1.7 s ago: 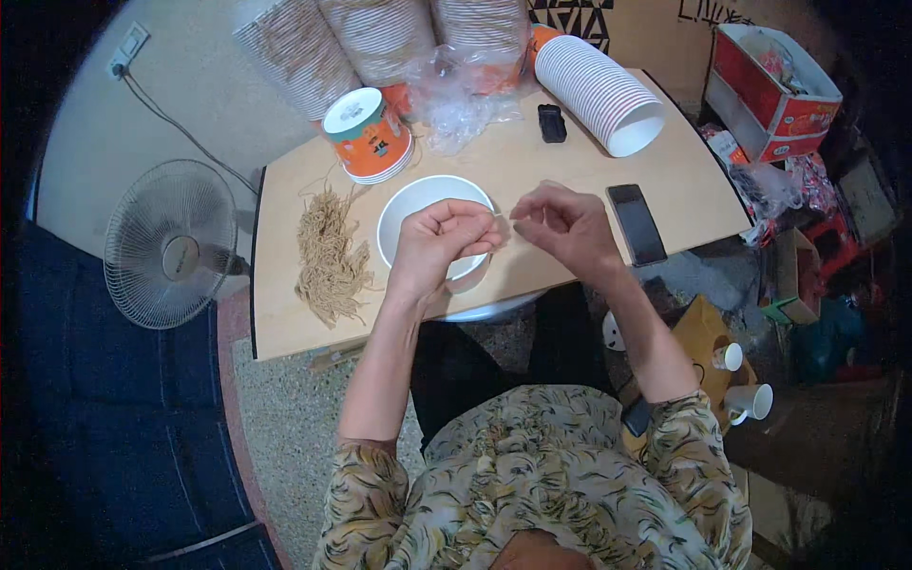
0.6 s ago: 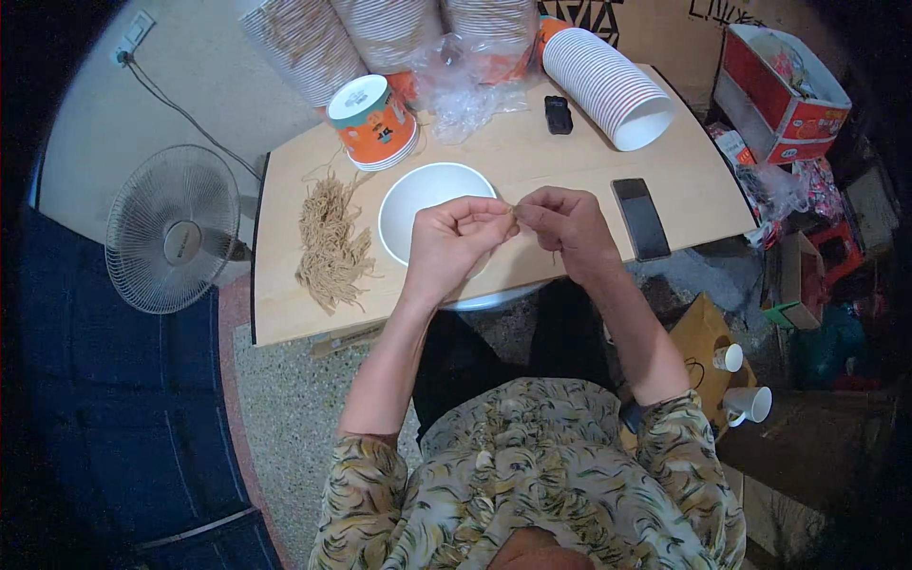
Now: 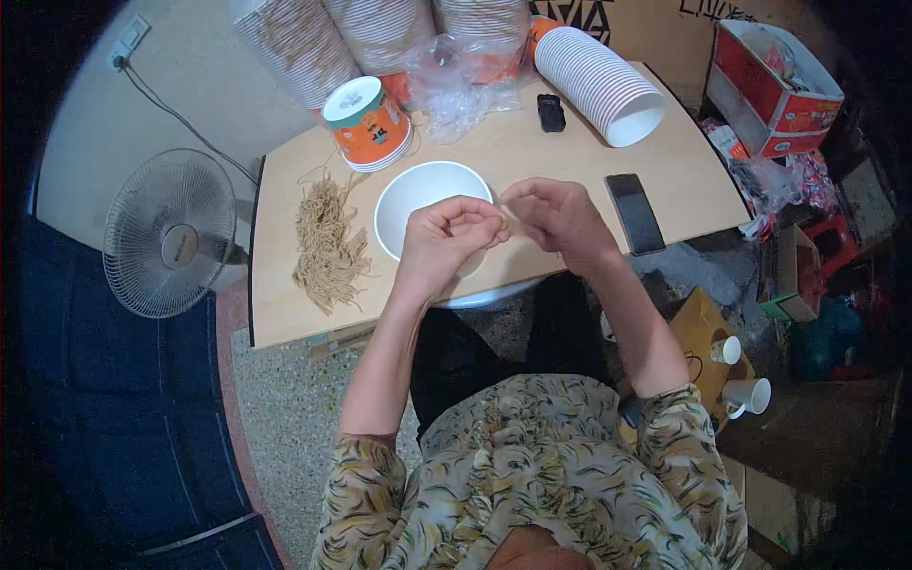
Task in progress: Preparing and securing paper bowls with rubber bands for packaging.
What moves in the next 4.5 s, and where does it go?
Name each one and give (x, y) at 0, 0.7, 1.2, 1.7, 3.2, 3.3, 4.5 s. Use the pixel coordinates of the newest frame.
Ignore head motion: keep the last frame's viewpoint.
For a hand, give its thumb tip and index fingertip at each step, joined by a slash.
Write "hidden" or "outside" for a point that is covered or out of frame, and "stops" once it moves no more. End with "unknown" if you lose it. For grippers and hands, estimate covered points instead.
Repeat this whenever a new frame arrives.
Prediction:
thin tan string: (504, 215) (501, 229) (497, 227) (492, 223) (535, 231) (541, 235) (583, 206)
left hand: (497, 223)/(499, 215) (491, 235)/(488, 227) (488, 236)/(485, 228) (486, 234)/(483, 225) (510, 241)/(514, 229) (516, 244)/(518, 235) (486, 236)/(480, 236)
right hand: (517, 198)/(510, 203) (504, 227)/(501, 226) (499, 218)/(495, 221) (499, 221)/(495, 221) (556, 238)/(562, 236) (562, 240)/(568, 236) (715, 193)/(705, 181)

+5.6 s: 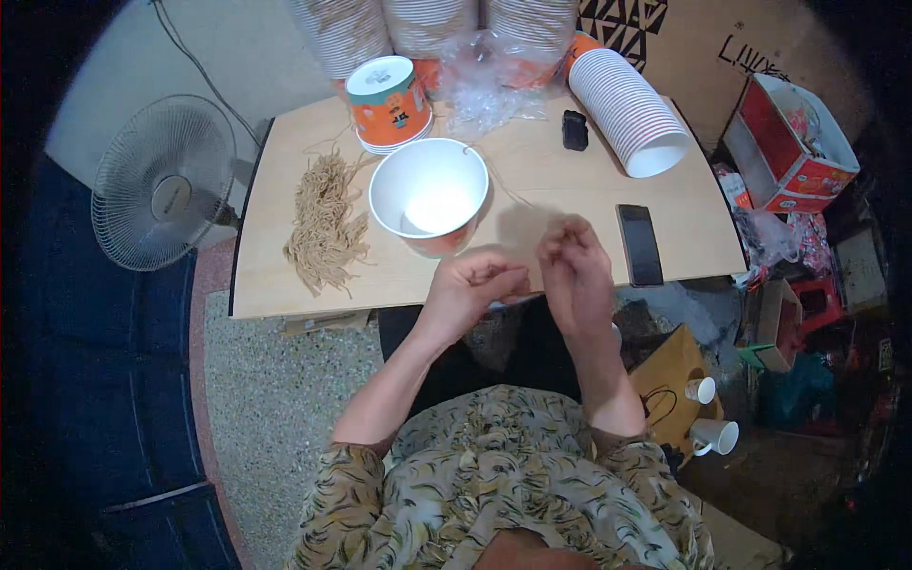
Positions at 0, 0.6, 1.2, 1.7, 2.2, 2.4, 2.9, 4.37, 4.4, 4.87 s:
orange paper bowl with white interior: (429, 197) (429, 197) (429, 197) (438, 219) (437, 221) (437, 223) (443, 216) (497, 219) stops
thin tan string: (516, 199) (497, 304) (513, 131) (424, 186) (432, 191) (438, 192) (483, 186) (464, 216) (465, 216) (487, 209)
left hand: (521, 281)/(524, 274) (485, 318)/(490, 306) (371, 227)/(379, 211) (413, 227)/(416, 209) (421, 235)/(429, 210) (426, 241)/(438, 209) (431, 267)/(439, 254) (461, 237)/(473, 239) (460, 237)/(473, 238) (475, 245)/(482, 236)
right hand: (573, 244)/(567, 223) (506, 312)/(504, 300) (578, 132)/(573, 129) (454, 231)/(459, 226) (457, 240)/(462, 238) (457, 243)/(464, 241) (479, 260)/(480, 239) (472, 190)/(464, 183) (474, 190)/(466, 182) (499, 246)/(502, 235)

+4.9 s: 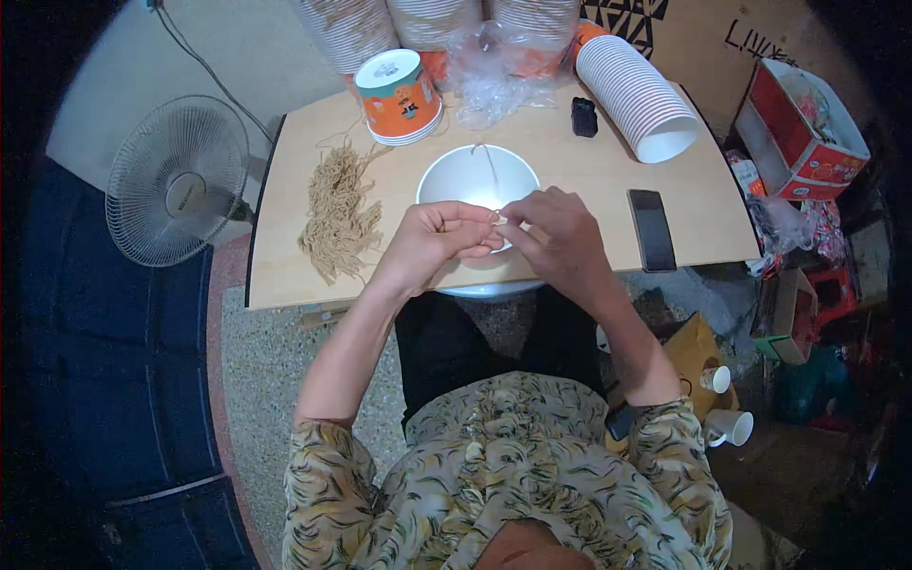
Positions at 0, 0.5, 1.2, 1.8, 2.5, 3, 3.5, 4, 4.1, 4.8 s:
thin tan string: (496, 192) (500, 205) (489, 224) (487, 209) (485, 212) (488, 207) (485, 218) stops
left hand: (486, 228)/(493, 220) (493, 239)/(495, 230) (473, 237)/(478, 231) (480, 222)/(475, 205) (475, 221)/(473, 214) (473, 216)/(473, 207) (474, 224)/(472, 215) stops
right hand: (509, 228)/(512, 217) (518, 236)/(522, 226) (498, 217)/(500, 215) (492, 207)/(493, 212) (494, 213)/(494, 221) (504, 208)/(499, 201) (492, 223)/(494, 219) (487, 214)/(489, 214) (493, 214)/(494, 207) (488, 221)/(493, 214)

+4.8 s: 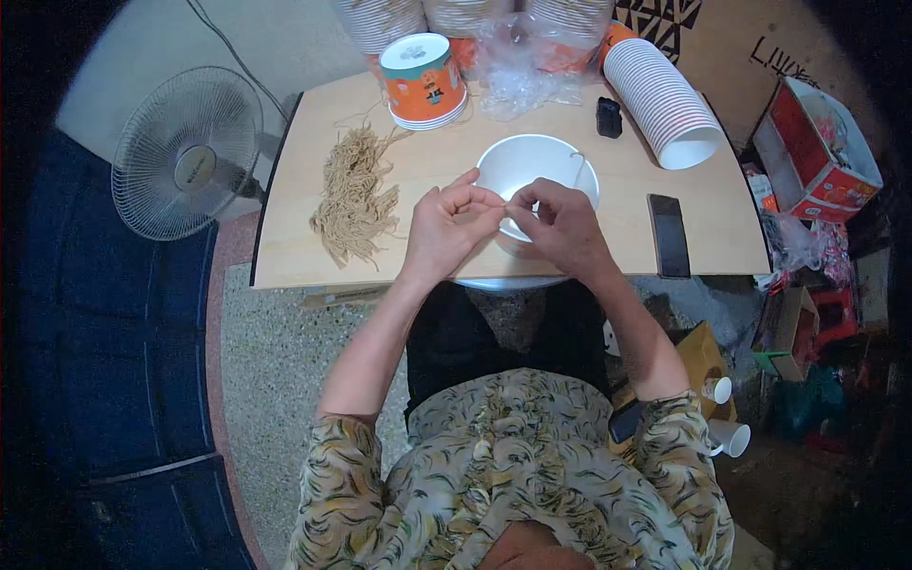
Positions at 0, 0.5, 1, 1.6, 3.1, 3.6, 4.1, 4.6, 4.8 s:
orange paper bowl with white interior: (536, 194) (536, 194) (536, 194) (536, 194) (536, 194) (536, 194) (529, 187) (464, 57) (429, 21)
thin tan string: (507, 208) (510, 208) (512, 215) (511, 213) (516, 207) (520, 209) (567, 208) outside hidden
left hand: (500, 217)/(501, 212) (504, 218)/(502, 211) (503, 220)/(505, 218) (503, 225)/(500, 219) (505, 219)/(503, 207) (505, 219)/(504, 205) (510, 251)/(509, 242) (400, 60)/(412, 60) (377, 46)/(388, 43)
right hand: (514, 214)/(520, 207) (515, 212)/(518, 210) (520, 204)/(515, 204) (520, 220)/(516, 216) (524, 195)/(525, 205) (535, 205)/(539, 203) (592, 186)/(592, 185) outside outside

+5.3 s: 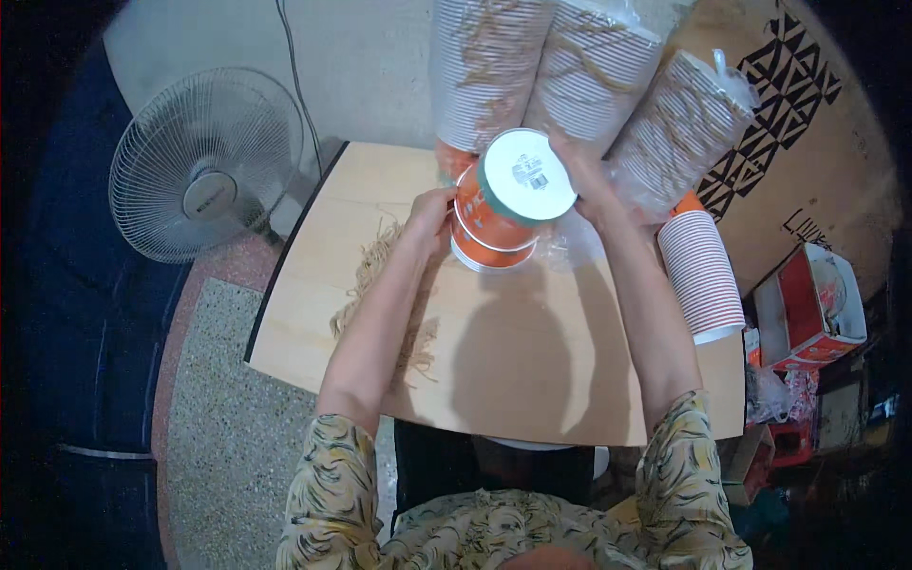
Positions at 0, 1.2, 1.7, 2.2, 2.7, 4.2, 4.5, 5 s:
orange paper bowl with white interior: (514, 188) (499, 206) stops
orange paper bowl with white interior: hidden hidden (711, 332) (716, 331) (638, 328) (587, 322) stops
thin tan string: hidden hidden hidden hidden hidden (508, 399) (673, 488) (568, 466)
left hand: (460, 184)/(468, 188) (502, 281)/(495, 256) (720, 319)/(730, 307) (708, 316)/(719, 302) (551, 427)/(555, 419) (419, 362)/(434, 343) (420, 360)/(433, 342) (556, 479)/(560, 465)
right hand: (551, 136)/(533, 146) (602, 292)/(597, 287) (732, 316)/(722, 318) (718, 334)/(713, 335) (649, 386)/(648, 374) (594, 430)/(588, 423) (730, 521)/(727, 521) (574, 473)/(574, 476)

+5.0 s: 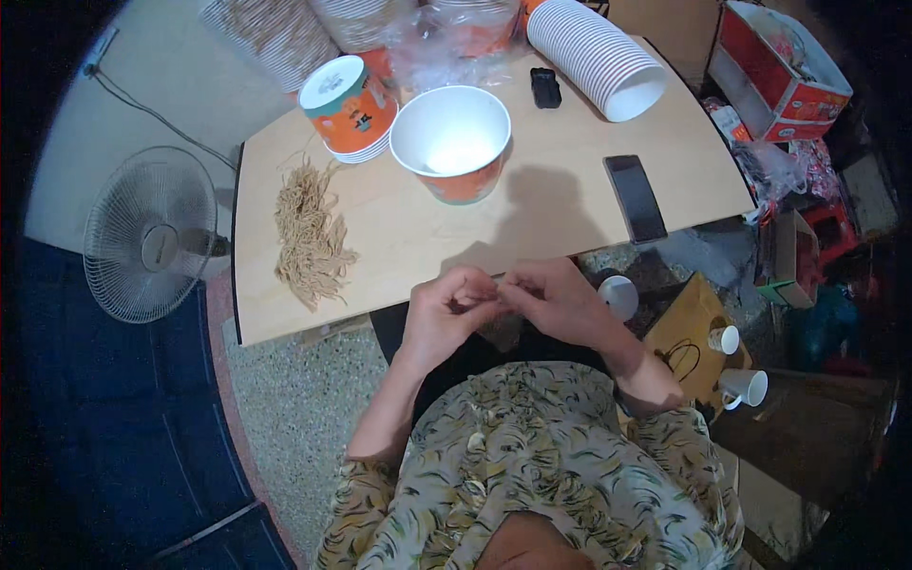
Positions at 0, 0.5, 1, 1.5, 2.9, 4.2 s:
orange paper bowl with white interior: (450, 142) (450, 142) (450, 142) (450, 142) (457, 184) (477, 181)
thin tan string: (499, 289) (484, 282) (475, 275) (519, 266) (508, 224) (513, 237)
left hand: (497, 310)/(490, 291) (487, 294)/(490, 283) (465, 276)/(471, 268) (498, 248)/(498, 248) (485, 220)/(492, 208) (497, 228)/(502, 204)
right hand: (503, 292)/(515, 299) (488, 280)/(494, 287) (486, 270)/(486, 266) (530, 275)/(531, 270) (513, 233)/(515, 233) (522, 246)/(527, 249)

